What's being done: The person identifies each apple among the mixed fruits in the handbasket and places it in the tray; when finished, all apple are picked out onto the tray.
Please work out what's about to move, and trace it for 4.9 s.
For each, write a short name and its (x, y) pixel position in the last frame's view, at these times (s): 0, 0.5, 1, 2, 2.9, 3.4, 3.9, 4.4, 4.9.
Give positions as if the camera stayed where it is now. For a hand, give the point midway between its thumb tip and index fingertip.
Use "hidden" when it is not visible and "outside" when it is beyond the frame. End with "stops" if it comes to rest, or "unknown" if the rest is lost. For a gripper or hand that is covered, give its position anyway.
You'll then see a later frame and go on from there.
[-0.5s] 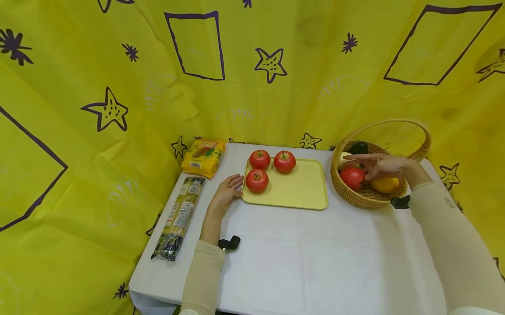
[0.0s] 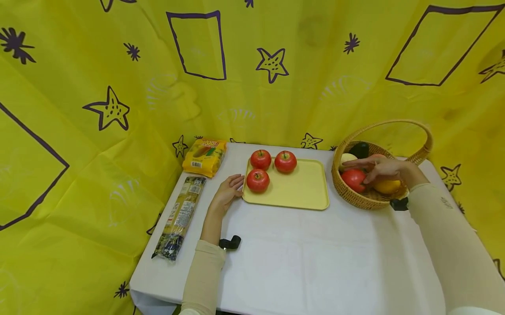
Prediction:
red apple: (353, 180) (357, 181) (362, 177) (350, 165) (323, 169) (307, 171) (296, 172) (290, 175) (287, 177)
right hand: (359, 174) (362, 174) (371, 168) (361, 154) (334, 161) (316, 163) (305, 167) (299, 169) (295, 171)

